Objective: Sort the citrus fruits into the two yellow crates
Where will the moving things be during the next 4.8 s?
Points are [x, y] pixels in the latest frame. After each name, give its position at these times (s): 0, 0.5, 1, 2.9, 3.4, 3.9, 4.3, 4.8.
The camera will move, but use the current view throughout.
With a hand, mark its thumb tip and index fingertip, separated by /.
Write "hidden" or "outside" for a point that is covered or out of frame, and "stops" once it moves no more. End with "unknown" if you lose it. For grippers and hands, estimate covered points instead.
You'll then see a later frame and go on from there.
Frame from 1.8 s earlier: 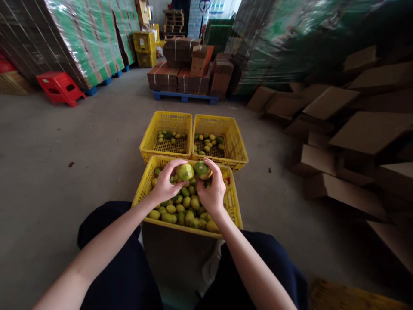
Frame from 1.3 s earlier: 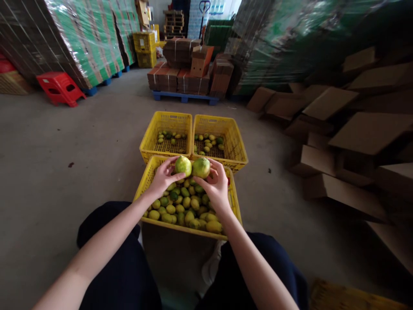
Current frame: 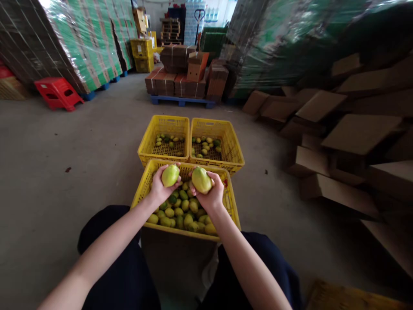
yellow-green citrus fruit: [170, 176] [177, 174] [180, 173] hidden hidden hidden hidden hidden
yellow-green citrus fruit: [201, 180] [199, 178] [200, 177] [202, 211] [204, 176] hidden hidden hidden
left hand: [170, 166]/[178, 163] [171, 161]/[176, 155] [175, 161]/[180, 153] [169, 214]/[166, 214] [154, 204]/[154, 196] [154, 206]/[152, 202] [160, 203]/[158, 200] [170, 199]/[170, 185]
right hand: [207, 172]/[196, 168] [215, 165]/[202, 162] [212, 165]/[204, 163] [204, 201]/[202, 201] [203, 174]/[200, 175] unknown

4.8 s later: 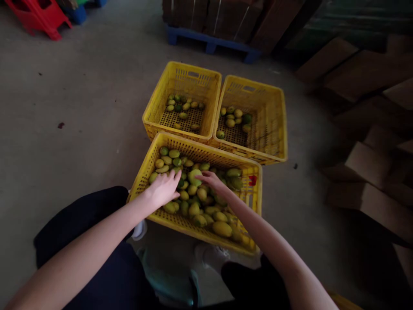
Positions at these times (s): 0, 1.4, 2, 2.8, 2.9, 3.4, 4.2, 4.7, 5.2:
large light green citrus fruit: hidden [159, 147] [216, 166] [224, 175] [224, 175] [214, 169] [204, 176] [205, 177] [217, 166]
small dark green citrus fruit: hidden hidden [254, 191] [272, 193] [284, 193] [249, 185] [234, 199] [235, 196] [244, 182]
left hand: [179, 193]/[181, 174] [151, 125]/[165, 134] [227, 173]/[221, 160] [239, 201]/[227, 161] [240, 200]/[226, 164] [231, 196]/[219, 149] [208, 153]/[218, 169] [209, 154]/[215, 170] [229, 187]/[218, 154]

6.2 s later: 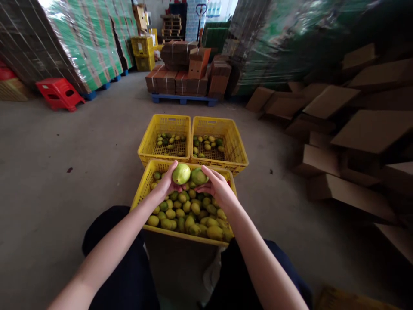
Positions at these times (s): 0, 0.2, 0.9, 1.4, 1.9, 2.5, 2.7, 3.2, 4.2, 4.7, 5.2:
large light green citrus fruit: [181, 174] [181, 173] [201, 175] [202, 176] [208, 170] [207, 171] [209, 170] [207, 180] [209, 166] [211, 172] [205, 179]
small dark green citrus fruit: [199, 177] [198, 178] [191, 180] [183, 175] [191, 168] [190, 172] [191, 173] [188, 179] [186, 166] [174, 172] [173, 171]
left hand: [178, 159]/[188, 173] [178, 159]/[183, 174] [183, 163]/[185, 169] [179, 165]/[187, 171] [195, 177]/[190, 159] [194, 180]/[194, 164] [195, 181]/[195, 165] [184, 164]/[193, 175] [180, 164]/[184, 158] [168, 158]/[178, 165] [170, 159]/[175, 164]
right hand: [200, 167]/[198, 173] [198, 173]/[194, 171] [204, 163]/[191, 172] [205, 165]/[198, 169] [198, 175]/[205, 160] [206, 175]/[203, 157] [206, 176]/[204, 158] [204, 166]/[201, 172] [215, 166]/[216, 158] [216, 161]/[215, 164] [209, 164]/[206, 170]

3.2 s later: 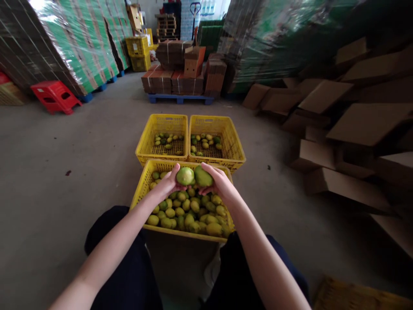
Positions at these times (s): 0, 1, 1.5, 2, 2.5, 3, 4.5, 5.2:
large light green citrus fruit: [203, 177] [205, 163] [207, 169] [202, 176] [204, 177] [204, 180] [193, 189] [199, 180]
small dark green citrus fruit: [185, 177] [183, 164] [171, 170] [170, 170] [173, 172] [169, 169] [169, 173] [167, 172]
left hand: [180, 162]/[190, 172] [176, 163]/[180, 156] [165, 156]/[175, 163] [167, 158]/[172, 162] [167, 160]/[177, 163] [166, 159]/[173, 162] [168, 161]/[170, 163] [165, 160]/[167, 161]
right hand: [200, 163]/[198, 170] [210, 163]/[212, 155] [212, 158]/[211, 160] [205, 161]/[202, 167] [208, 165]/[203, 168] [203, 165]/[203, 169] [190, 175]/[182, 175] [201, 168]/[194, 169]

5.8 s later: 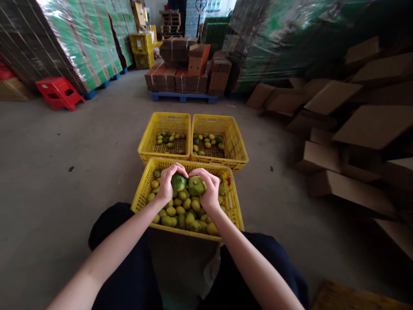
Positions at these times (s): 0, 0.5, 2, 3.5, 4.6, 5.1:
large light green citrus fruit: [197, 185] [193, 184] [199, 172] [202, 176] [207, 186] [203, 191]
small dark green citrus fruit: [179, 182] [178, 180] [178, 168] [174, 170] [181, 181] [186, 185]
left hand: [174, 165]/[182, 176] [174, 161]/[180, 169] [174, 162]/[177, 160] [173, 159]/[178, 164] [176, 166]/[184, 171] [183, 170]/[188, 179]
right hand: [200, 171]/[190, 178] [202, 168]/[192, 176] [201, 165]/[201, 166] [205, 165]/[201, 168] [214, 170]/[203, 175] [211, 180]/[201, 181]

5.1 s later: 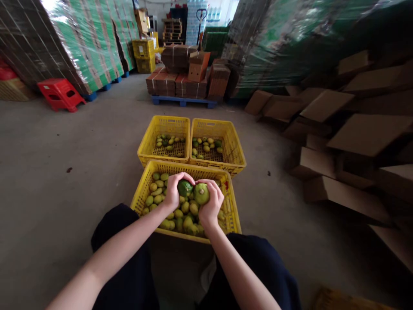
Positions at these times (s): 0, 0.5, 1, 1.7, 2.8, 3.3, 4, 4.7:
large light green citrus fruit: [201, 194] [202, 188] [202, 183] [202, 184] [200, 176] [204, 180] [205, 178] [209, 177]
small dark green citrus fruit: [185, 188] [185, 186] [184, 173] [186, 174] [183, 175] [184, 176] [186, 174] [182, 172]
left hand: [181, 173]/[187, 181] [180, 170]/[189, 176] [179, 167]/[190, 168] [182, 166]/[188, 172] [176, 169]/[181, 168] [184, 166]/[188, 171] [180, 161]/[186, 156] [175, 162]/[180, 157]

